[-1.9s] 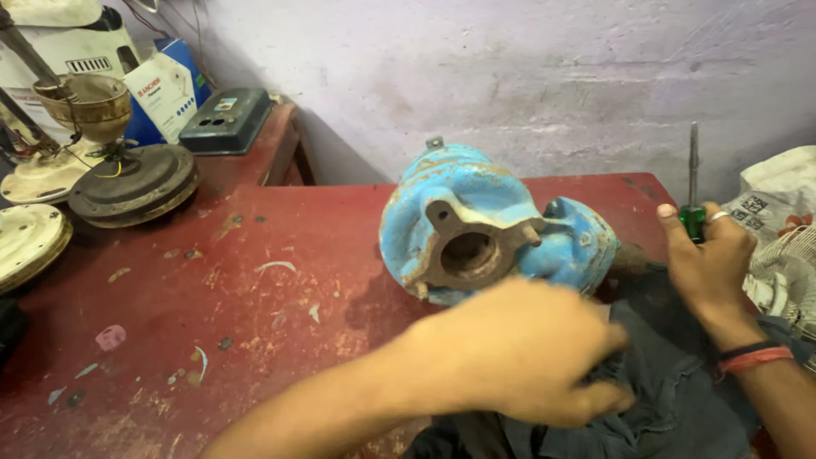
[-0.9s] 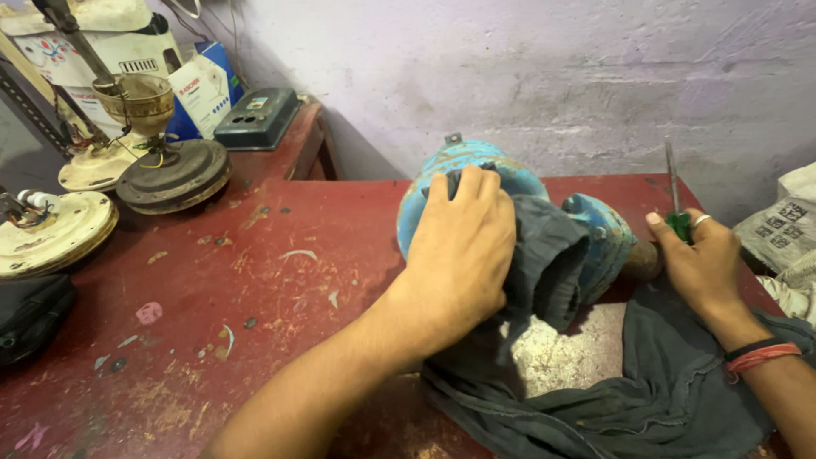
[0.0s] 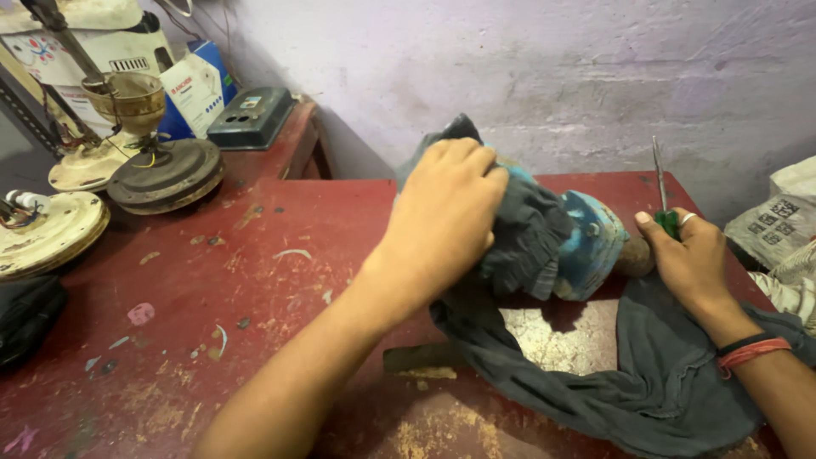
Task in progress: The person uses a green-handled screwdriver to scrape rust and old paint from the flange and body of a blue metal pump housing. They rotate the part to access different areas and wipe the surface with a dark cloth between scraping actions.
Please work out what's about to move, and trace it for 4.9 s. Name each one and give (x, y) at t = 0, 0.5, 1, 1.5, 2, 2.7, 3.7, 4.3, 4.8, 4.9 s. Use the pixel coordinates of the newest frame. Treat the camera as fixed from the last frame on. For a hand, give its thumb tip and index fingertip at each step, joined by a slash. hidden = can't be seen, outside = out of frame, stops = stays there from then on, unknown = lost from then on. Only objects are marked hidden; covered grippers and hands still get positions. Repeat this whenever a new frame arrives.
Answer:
dark gray cloth: (542, 344) (550, 366) (538, 344) (561, 353) (557, 346) (557, 353) (535, 335) (552, 345) (546, 340) (546, 338)
left hand: (478, 209)/(494, 179) (469, 290)/(482, 282) (481, 200)/(497, 177) (504, 268)/(514, 196) (498, 224)/(504, 196) (508, 249)/(517, 217) (491, 226)/(490, 217) (547, 275)/(495, 241) (538, 258)/(499, 209) (530, 260)/(493, 216)

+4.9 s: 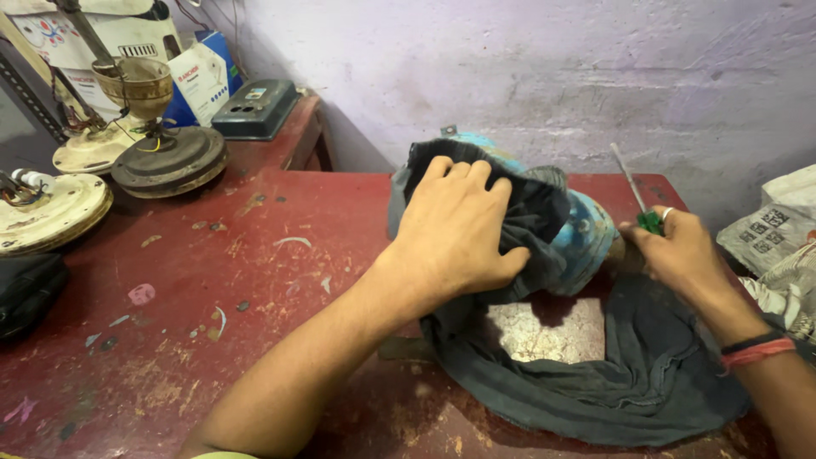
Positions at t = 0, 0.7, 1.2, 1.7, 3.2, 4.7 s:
green-handled screwdriver: (644, 213) (609, 234) (625, 214) (540, 193) (538, 201) (547, 201)
dark gray cloth: (535, 331) (482, 364) stops
blue metal pump housing: (505, 219) (488, 230) (480, 233) (482, 220) stops
left hand: (521, 251)/(487, 210) (451, 304)/(459, 253) (447, 144)/(452, 132) (437, 137)/(447, 131) stops
right hand: (627, 227)/(633, 241) (598, 243)/(606, 253) (605, 222)/(624, 233) (547, 209)/(533, 181) (570, 217)/(553, 211) (578, 219)/(560, 204)

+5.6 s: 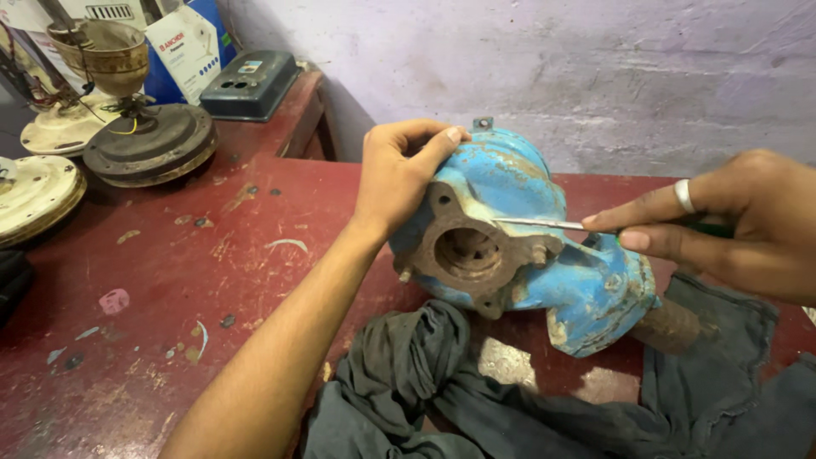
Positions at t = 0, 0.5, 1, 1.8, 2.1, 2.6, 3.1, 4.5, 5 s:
green-handled screwdriver: (602, 229) (575, 222) (583, 219) (464, 79) (430, 75) (438, 76) (429, 86) (468, 86) (468, 85)
left hand: (454, 133)/(462, 136) (452, 134)/(460, 136) (451, 132)/(460, 134) (473, 101)/(492, 137) (440, 100)/(453, 114) (460, 125)/(458, 112) (456, 132)/(453, 123) (474, 139)/(477, 126) (475, 138)/(480, 129)
right hand: (609, 250)/(581, 233) (607, 250)/(582, 235) (616, 247)/(591, 231) (774, 59)/(732, 62) (607, 108)/(603, 131) (544, 157)/(544, 173) stops

